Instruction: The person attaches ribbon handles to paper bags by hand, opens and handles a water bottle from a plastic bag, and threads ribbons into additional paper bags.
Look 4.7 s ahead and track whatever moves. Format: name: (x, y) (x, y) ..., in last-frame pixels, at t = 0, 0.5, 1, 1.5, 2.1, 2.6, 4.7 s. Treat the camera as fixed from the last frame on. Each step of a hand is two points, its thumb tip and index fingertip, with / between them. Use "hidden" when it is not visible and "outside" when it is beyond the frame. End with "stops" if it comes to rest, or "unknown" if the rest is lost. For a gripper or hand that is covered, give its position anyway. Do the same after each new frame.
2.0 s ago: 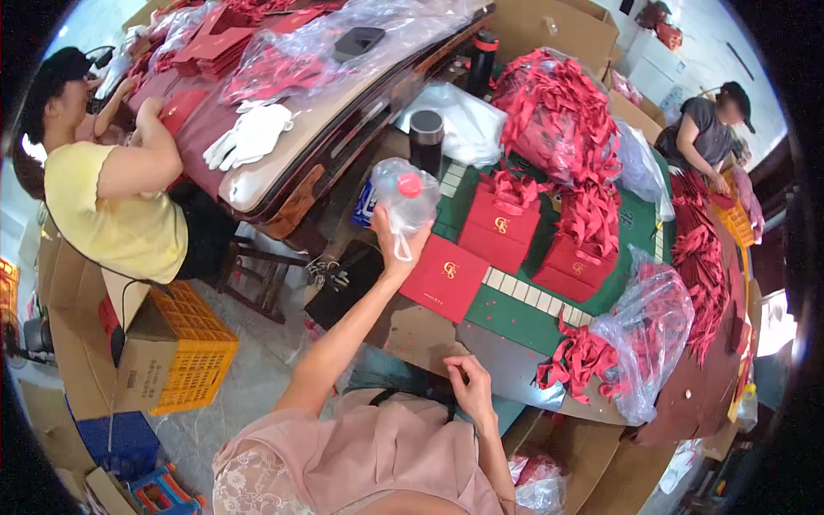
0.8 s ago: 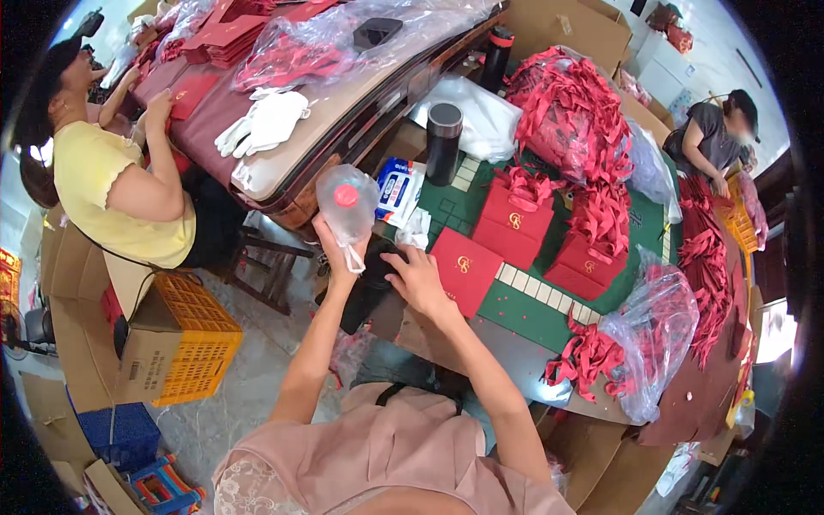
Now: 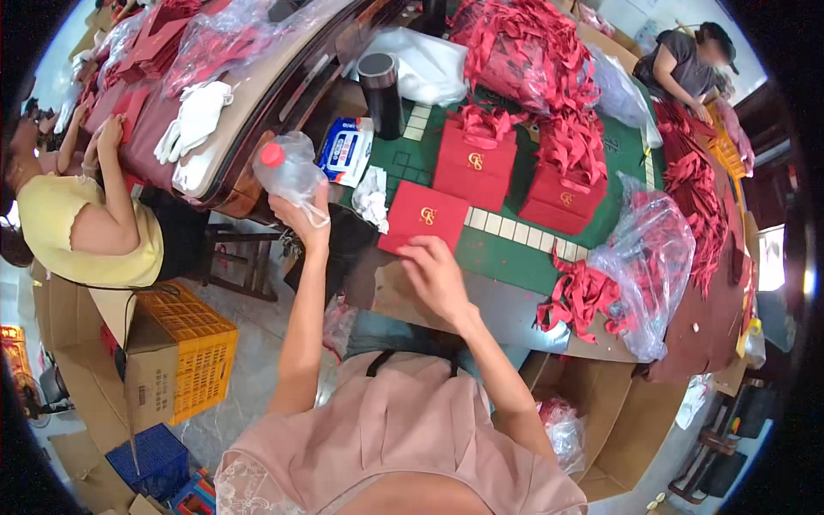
red paper bag with gold logo: (425, 221) (425, 221) (428, 231) (450, 255) (454, 248) (454, 260) (456, 257)
crumpled white wipe: (373, 187) (373, 187) (373, 187) (380, 194) (440, 271) (400, 223) hidden
left hand: (328, 182)/(274, 184) (358, 263)/(342, 241) (383, 218)/(376, 188) (379, 209)/(382, 194) (439, 274)/(440, 264) (397, 234)/(401, 226) outside
right hand: (408, 265)/(405, 250) (428, 279)/(431, 248) (440, 278)/(451, 248) (475, 293)/(475, 274) (450, 270)/(449, 263) (444, 278)/(441, 268) outside

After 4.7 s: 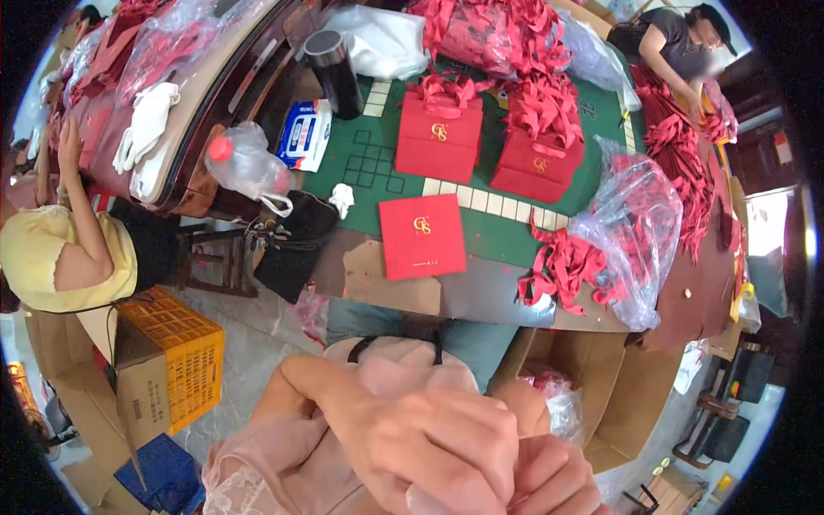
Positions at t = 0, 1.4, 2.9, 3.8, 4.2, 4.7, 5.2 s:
red paper bag with gold logo: (422, 236) (422, 236) (427, 237) (439, 285) (444, 289) (447, 289) (444, 299)
red ribbon: hidden hidden hidden (517, 288) (519, 286) (520, 283) (472, 288)
left hand: outside (329, 163)/(332, 155) (410, 211)/(411, 192) (444, 257)/(448, 247) (451, 268)/(456, 264) (450, 265)/(457, 260) (454, 278)/(457, 268)
right hand: outside (511, 317)/(513, 309) (471, 267)/(474, 267) (464, 271)/(471, 270) (467, 273)/(477, 278) (465, 271)/(477, 268) (470, 273)/(473, 270)

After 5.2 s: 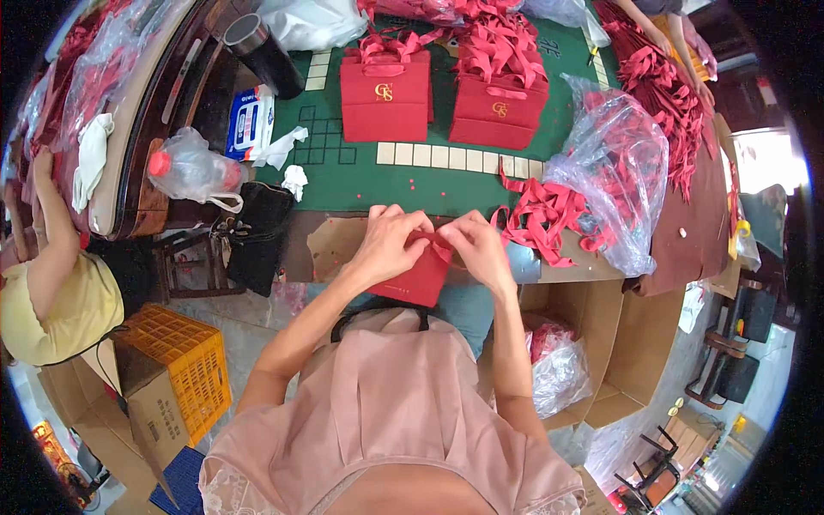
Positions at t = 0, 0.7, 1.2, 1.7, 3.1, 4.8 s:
red paper bag with gold logo: (413, 268) (414, 259) (396, 246) (401, 240) (403, 240) (423, 263)
red ribbon: (445, 250) (457, 241) (447, 225) (461, 223) (439, 215) (444, 227)
left hand: (424, 242)/(426, 232) (436, 246)/(432, 238) (409, 219)/(401, 210) (427, 206)/(422, 197) (376, 214)/(372, 187) (395, 222)/(399, 222)
right hand: (441, 234)/(444, 231) (456, 192)/(458, 195) (464, 236)/(453, 233) (476, 224)/(466, 229) (439, 240)/(444, 234) (418, 244)/(425, 245)

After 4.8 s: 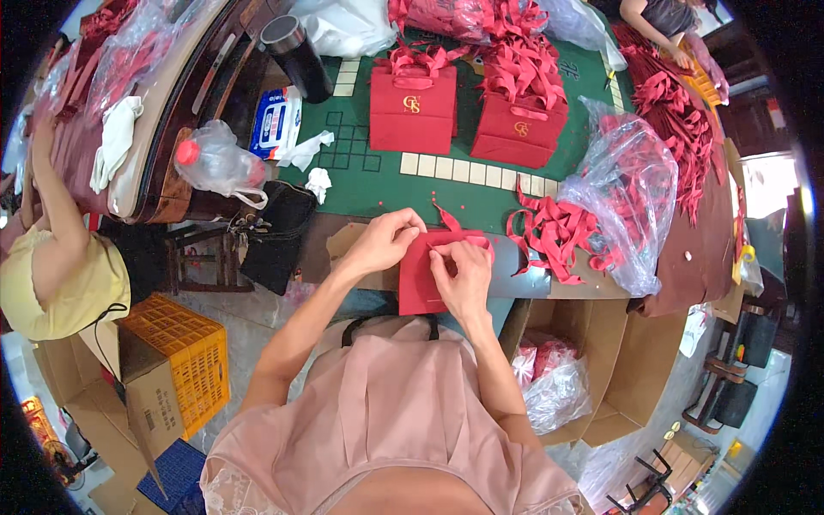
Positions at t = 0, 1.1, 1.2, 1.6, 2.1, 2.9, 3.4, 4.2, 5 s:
red paper bag with gold logo: (438, 273) (441, 269) (443, 268) (438, 276) (444, 275) (434, 282) (437, 282) (452, 244) (421, 248)
red ribbon: (461, 239) (443, 237) (445, 236) (455, 287) (454, 275) (445, 270) (448, 275) (473, 250) (469, 219)
left hand: (414, 231)/(417, 231) (434, 248)/(425, 235) (430, 249)/(421, 237) (436, 258)/(435, 252) (435, 246)/(431, 238) (435, 223)/(429, 212) (444, 227)/(439, 223) (408, 228)/(394, 207) (398, 254)/(397, 231)
right hand: (435, 254)/(442, 255) (447, 247)/(453, 237) (454, 239)/(458, 233) (443, 240)/(440, 240) (456, 203)/(457, 208) (459, 231)/(470, 230) (457, 225)/(459, 224) (499, 210)/(494, 208) (511, 194)/(505, 193)

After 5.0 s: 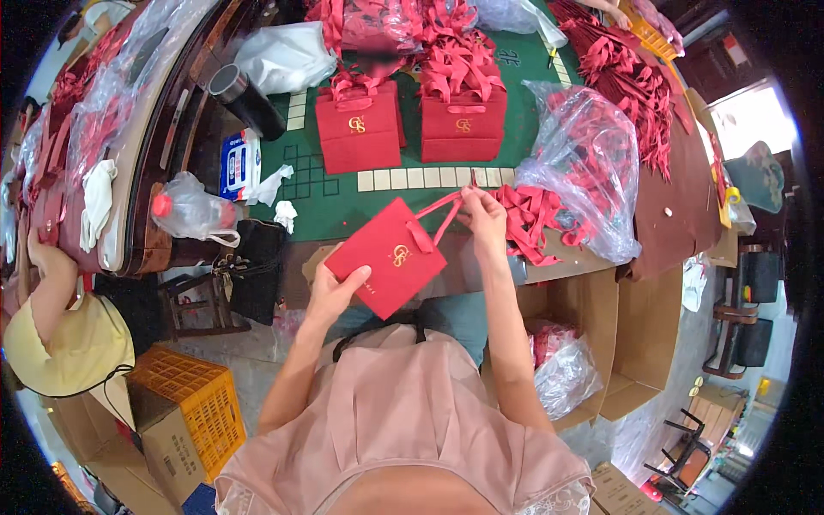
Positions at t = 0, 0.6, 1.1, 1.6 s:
red ribbon: (431, 221) (385, 194) stops
red ribbon: (474, 191) (482, 213) (443, 226) (448, 245)
left hand: (367, 268)/(363, 246) (396, 292)/(404, 256) (439, 267)/(429, 236) (422, 273)/(424, 264)
right hand: (468, 190)/(463, 190) (474, 230)/(481, 229) (449, 227)/(445, 234) (464, 231)/(466, 234)

